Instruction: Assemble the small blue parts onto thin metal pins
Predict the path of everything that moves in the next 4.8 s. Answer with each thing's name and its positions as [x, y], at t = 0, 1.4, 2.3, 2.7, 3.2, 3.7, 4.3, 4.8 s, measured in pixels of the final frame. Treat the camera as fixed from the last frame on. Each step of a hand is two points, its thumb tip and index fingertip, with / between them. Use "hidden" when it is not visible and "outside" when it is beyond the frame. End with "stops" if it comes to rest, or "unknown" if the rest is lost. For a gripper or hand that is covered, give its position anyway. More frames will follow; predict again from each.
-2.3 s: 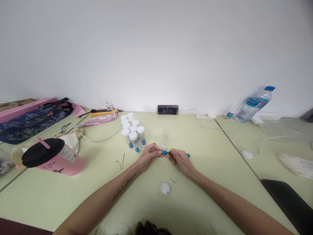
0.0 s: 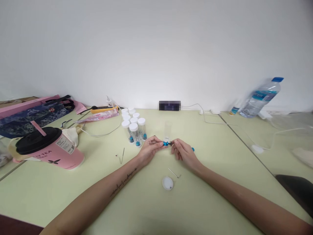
right hand: [176, 141]/[171, 146] [175, 139]/[171, 146] [172, 143]/[170, 144] [176, 141]/[173, 151] [177, 139]/[170, 142] [177, 139]/[172, 144] [173, 142]/[172, 155] [172, 142]/[172, 155]

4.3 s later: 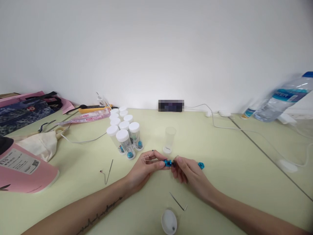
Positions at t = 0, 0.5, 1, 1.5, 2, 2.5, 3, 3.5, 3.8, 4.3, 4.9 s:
right hand: [177, 157]/[176, 174] [176, 158]/[176, 176] [173, 160]/[176, 178] [171, 164]/[173, 172] [174, 163]/[174, 162] [176, 162]/[174, 161] [179, 156]/[174, 168] [174, 160]/[177, 178] [177, 159]/[174, 170] [174, 160]/[176, 176] [172, 162]/[175, 167]

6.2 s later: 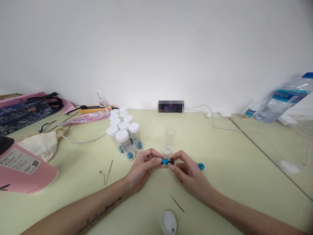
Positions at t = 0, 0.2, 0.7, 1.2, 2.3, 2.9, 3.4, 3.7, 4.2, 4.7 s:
right hand: [171, 164]/[172, 164] [171, 163]/[174, 170] [174, 161]/[181, 178] [178, 157]/[174, 173] [171, 165]/[172, 166] [179, 157]/[172, 160] [181, 157]/[172, 158] [180, 157]/[175, 171] [181, 156]/[171, 165] [181, 155]/[169, 155]

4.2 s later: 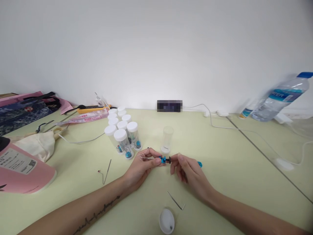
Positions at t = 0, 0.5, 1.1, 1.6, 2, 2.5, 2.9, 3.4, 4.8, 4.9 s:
right hand: [179, 154]/[169, 163] [179, 154]/[168, 154] [179, 154]/[167, 158] [180, 153]/[168, 157] [181, 153]/[168, 156] [169, 163]/[169, 163] [177, 155]/[170, 162] [179, 153]/[167, 158] stops

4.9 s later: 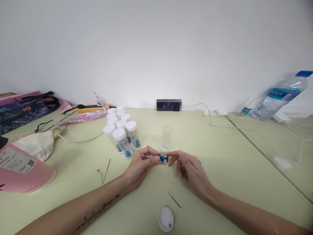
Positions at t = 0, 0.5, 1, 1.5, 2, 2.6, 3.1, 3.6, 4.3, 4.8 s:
blue pin assembly with black thumbscrew: [162, 159] [162, 158] [161, 157] [161, 157] [161, 157] [162, 157] [161, 157] [165, 165] [164, 165] [168, 170]
left hand: [160, 158]/[158, 156] [160, 157]/[159, 155] [159, 155]/[158, 154] [159, 155]/[160, 155] [159, 155]/[159, 154] [159, 155]/[158, 155] [159, 155]/[161, 153] [162, 161]/[168, 155] [161, 162]/[168, 156] [165, 167]/[170, 158]
right hand: [179, 151]/[167, 155] [179, 152]/[166, 155] [179, 151]/[167, 153] [179, 151]/[167, 153] [179, 151]/[167, 153] [179, 151]/[167, 155] [179, 150]/[166, 156] [171, 158]/[165, 157] [170, 160]/[165, 160] [171, 160]/[171, 164]

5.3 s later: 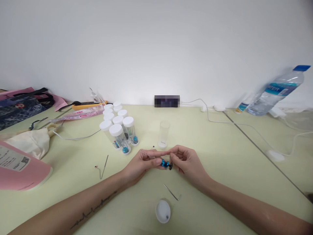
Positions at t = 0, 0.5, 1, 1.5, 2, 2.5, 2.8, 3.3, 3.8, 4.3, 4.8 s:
blue pin assembly with black thumbscrew: [165, 164] [160, 157] [163, 163] [167, 168] [167, 167] [161, 159] [162, 159] [160, 152] stops
left hand: [163, 161]/[168, 152] [157, 154]/[164, 148] [160, 160]/[168, 153] [164, 165]/[169, 152] [165, 165]/[169, 151] [158, 156]/[164, 147] [158, 156]/[164, 147] [156, 152]/[159, 143] [155, 151]/[158, 143] stops
right hand: [170, 153]/[168, 158] [171, 151]/[165, 153] [168, 154]/[165, 156] [170, 153]/[169, 157] [171, 153]/[171, 156] [175, 149]/[167, 150] [177, 147]/[169, 152] [172, 151]/[166, 149] [177, 146]/[165, 145] [178, 145]/[165, 147] [177, 146]/[164, 149]

